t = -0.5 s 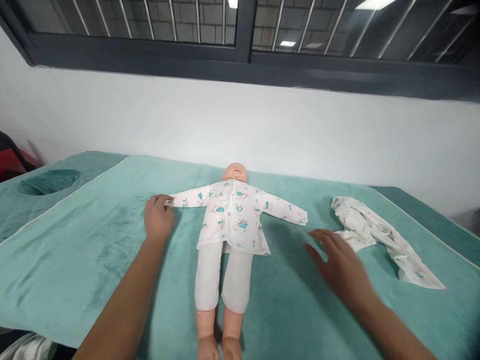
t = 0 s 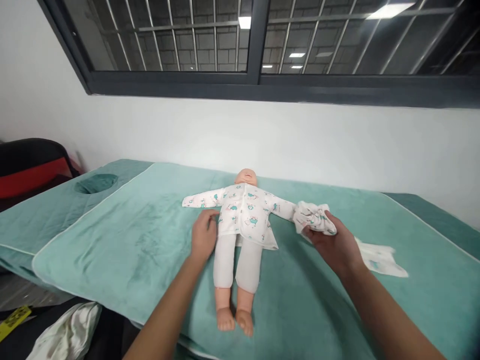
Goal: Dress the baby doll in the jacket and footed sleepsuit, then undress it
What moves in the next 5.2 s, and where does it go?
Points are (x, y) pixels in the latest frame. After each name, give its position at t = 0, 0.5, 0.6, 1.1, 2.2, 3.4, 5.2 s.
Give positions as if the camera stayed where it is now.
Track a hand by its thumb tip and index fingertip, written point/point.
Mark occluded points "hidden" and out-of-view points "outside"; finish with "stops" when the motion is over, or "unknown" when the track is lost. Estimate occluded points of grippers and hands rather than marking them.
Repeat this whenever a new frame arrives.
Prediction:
white printed baby pants: (323, 222) (242, 224) (237, 231) (234, 271) (223, 314) (187, 357) (242, 302)
left hand: (211, 220)/(219, 213) (238, 237)/(241, 227) (226, 235)/(232, 225) (215, 245)/(213, 257) (203, 210)/(221, 212) (191, 250)/(205, 225) (251, 250)/(252, 244)
right hand: (318, 213)/(299, 211) (309, 153)/(274, 156) (305, 165)/(279, 161) (278, 223)/(262, 213) (232, 294)/(228, 272) (227, 320)/(192, 291) unknown

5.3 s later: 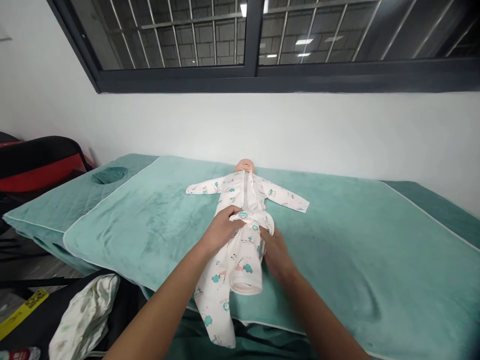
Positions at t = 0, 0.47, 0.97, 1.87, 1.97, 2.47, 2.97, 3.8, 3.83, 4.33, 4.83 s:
white printed baby pants: (234, 260) (240, 251) (233, 247) (231, 241) (234, 241) (232, 244) (234, 245) (231, 276) (231, 276) (229, 267) (222, 248)
left hand: (244, 222)/(245, 218) (240, 212)/(238, 213) (230, 210)/(231, 211) (224, 201)/(232, 206) (230, 215)/(236, 215) (232, 223)/(236, 215) (226, 221)/(228, 216) (216, 286)/(211, 279) (217, 287)/(212, 280) (206, 258)/(208, 258) (216, 208)/(213, 219)

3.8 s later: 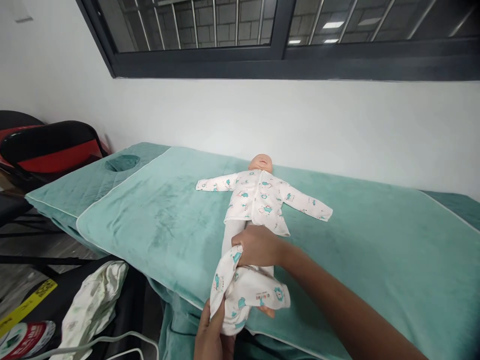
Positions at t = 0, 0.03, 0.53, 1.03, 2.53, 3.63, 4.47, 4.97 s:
white printed baby pants: (241, 285) (242, 285) (241, 277) (234, 254) (238, 265) (242, 249) (249, 231) (250, 225)
left hand: (225, 293)/(219, 283) (226, 295)/(220, 284) (216, 264)/(218, 263) (229, 209)/(224, 220) (226, 232)/(232, 230) (233, 200)/(232, 203) (240, 184)/(238, 191) (236, 202)/(239, 201)
right hand: (236, 262)/(247, 257) (236, 262)/(247, 258) (231, 262)/(241, 255) (237, 245)/(234, 231) (262, 245)/(265, 246) (277, 212)/(279, 217) (275, 187)/(282, 198) (280, 206)/(278, 204)

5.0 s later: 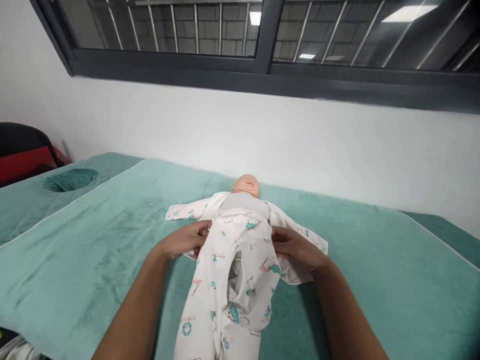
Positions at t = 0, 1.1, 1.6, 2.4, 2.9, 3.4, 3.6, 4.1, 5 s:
white printed baby pants: (229, 280) (230, 282) (227, 285) (231, 287) (235, 286) (232, 287) (232, 286) (232, 283) (236, 267)
left hand: (211, 243)/(216, 241) (216, 239)/(222, 227) (220, 229)/(219, 227) (217, 224)/(216, 223) (221, 234)/(228, 232) (212, 225)/(216, 217) (215, 218)/(217, 220) (220, 208)/(220, 212) (224, 199)/(222, 202)
right hand: (268, 248)/(266, 244) (268, 246)/(261, 229) (264, 239)/(263, 236) (266, 231)/(276, 239) (266, 246)/(260, 244) (267, 237)/(261, 238) (269, 232)/(267, 240) (268, 222)/(265, 226) (259, 203)/(260, 210)

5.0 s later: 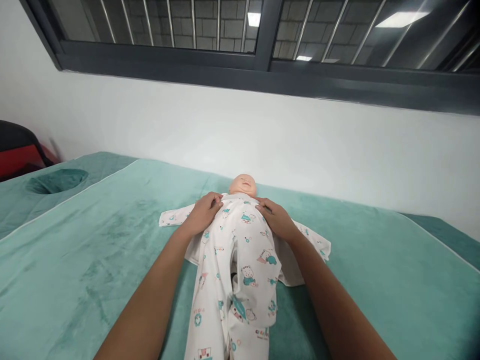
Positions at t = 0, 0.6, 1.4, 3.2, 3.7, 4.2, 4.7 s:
baby doll: (239, 235) (239, 235) (238, 242) (240, 236) (236, 251) stops
white printed baby pants: (235, 275) (232, 276) (232, 280) (236, 278) (232, 289) (231, 277) (229, 289)
left hand: (222, 201)/(220, 205) (221, 201)/(224, 198) (215, 219)/(216, 221) (224, 223)/(224, 222) (198, 272)/(203, 254) outside/(206, 358) outside
right hand: (259, 205)/(260, 213) (264, 204)/(262, 199) (267, 232)/(260, 229) (258, 232)/(255, 225) (275, 264)/(270, 250) outside outside

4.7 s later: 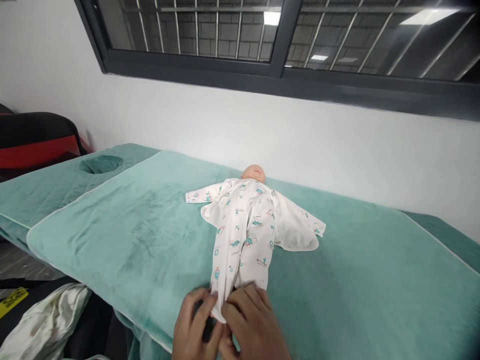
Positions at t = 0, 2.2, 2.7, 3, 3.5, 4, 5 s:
white printed baby pants: (242, 245) (246, 253) (247, 252) (249, 250) (246, 254) (247, 258) (247, 258)
left hand: (215, 314)/(218, 295) (229, 227)/(234, 216) unknown
right hand: (229, 320)/(225, 320) (270, 246)/(260, 238) (266, 241)/(255, 231) (264, 249)/(256, 229) (268, 250)/(255, 238) (282, 265)/(266, 272) (305, 208)/(307, 217)

